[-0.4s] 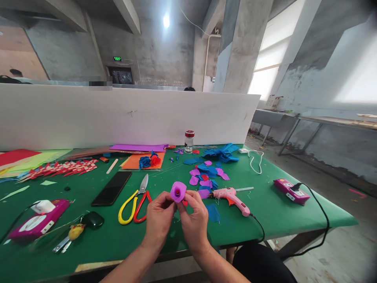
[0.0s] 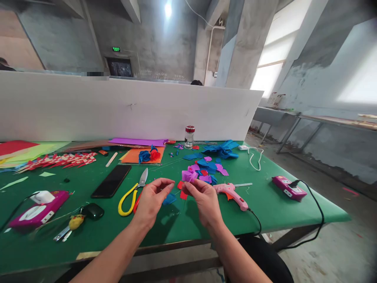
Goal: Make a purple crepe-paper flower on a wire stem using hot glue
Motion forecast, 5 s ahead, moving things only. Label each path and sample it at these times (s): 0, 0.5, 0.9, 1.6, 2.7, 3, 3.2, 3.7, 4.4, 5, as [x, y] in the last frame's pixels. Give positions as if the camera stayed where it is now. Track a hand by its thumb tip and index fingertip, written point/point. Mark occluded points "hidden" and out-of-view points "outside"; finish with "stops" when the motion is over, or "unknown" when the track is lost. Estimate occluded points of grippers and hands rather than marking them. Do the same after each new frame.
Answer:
purple crepe-paper flower: [189, 178] [180, 181] [179, 181] [179, 182] [179, 183] [182, 185] [182, 186] [183, 187] stops
left hand: [176, 185]/[176, 184] [178, 187]/[178, 184] [180, 188]/[179, 184] [178, 187]/[179, 185] [179, 192]/[179, 187] [180, 193]/[179, 188] [179, 193]/[180, 189] [176, 193]/[179, 188] [177, 191]/[181, 196] [181, 192]/[180, 197]
right hand: [185, 182]/[183, 182] [179, 189]/[178, 190] [178, 189]/[177, 190] [177, 192]/[175, 191] [181, 193]/[176, 193] [182, 194]/[179, 192] [182, 195]/[179, 194] [183, 195]/[180, 195] [190, 192]/[184, 191] [193, 192]/[185, 191]

